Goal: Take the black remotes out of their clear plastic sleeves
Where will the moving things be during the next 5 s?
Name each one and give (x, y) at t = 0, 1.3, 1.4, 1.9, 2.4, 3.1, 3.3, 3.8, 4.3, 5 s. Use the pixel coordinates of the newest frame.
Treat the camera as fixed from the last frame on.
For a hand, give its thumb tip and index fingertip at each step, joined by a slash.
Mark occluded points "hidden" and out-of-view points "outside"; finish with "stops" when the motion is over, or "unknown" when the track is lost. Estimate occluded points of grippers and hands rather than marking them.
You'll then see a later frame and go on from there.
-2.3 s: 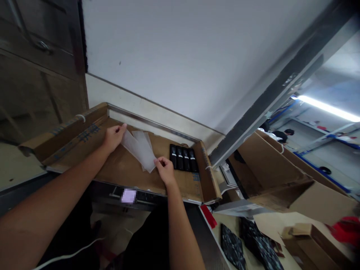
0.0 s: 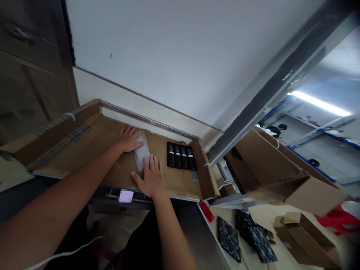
clear plastic sleeve: (141, 153) (139, 147) (139, 147) (139, 148) (128, 151) (122, 151) (122, 151) (123, 152) (126, 152) (133, 153)
left hand: (144, 142)/(141, 131) (124, 138)/(124, 142) (124, 138)/(124, 142) (127, 140)/(126, 141) (141, 172)/(150, 150) (138, 162)/(144, 153) (138, 162)/(144, 154) (139, 161)/(143, 156) (136, 155)/(140, 153) (119, 153)/(120, 137)
right hand: (132, 173)/(144, 158) (149, 159)/(152, 160) (150, 159)/(153, 161) (155, 155)/(153, 157) (148, 156)/(148, 158) (144, 163)/(147, 158) (143, 163)/(146, 159) (144, 163)/(146, 159) (148, 160)/(149, 158) (153, 158)/(153, 158)

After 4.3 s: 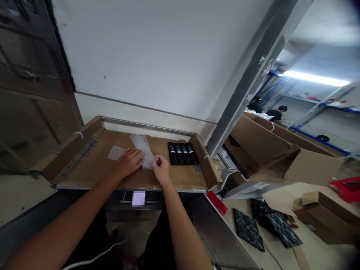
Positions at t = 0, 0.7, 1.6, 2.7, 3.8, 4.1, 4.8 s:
clear plastic sleeve: (131, 157) (137, 158) (117, 163) (119, 162) (124, 158) (125, 157) (131, 163)
black remote: (173, 153) (173, 153) (169, 152) (161, 168) (149, 165) (144, 163) (141, 166)
left hand: (141, 159)/(144, 157) (125, 160)/(124, 146) (124, 163)/(129, 156) (134, 161)/(136, 155) (143, 163)/(143, 163) (144, 164)/(144, 165) (148, 169)/(148, 170)
right hand: (152, 162)/(153, 159) (156, 159)/(156, 159) (165, 157)/(172, 154) (169, 166)/(171, 170) (155, 165)/(152, 164) (156, 166)/(152, 164) (155, 173)/(154, 168)

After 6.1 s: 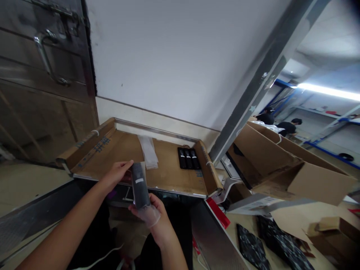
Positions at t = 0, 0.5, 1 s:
clear plastic sleeve: (142, 193) (140, 186) (130, 197)
black remote: (140, 186) (138, 181) (128, 195)
left hand: (137, 161)/(135, 167) (128, 159)/(128, 159) (123, 181)/(132, 183)
right hand: (138, 206)/(141, 200) (139, 192)/(141, 191) (128, 210)/(128, 205)

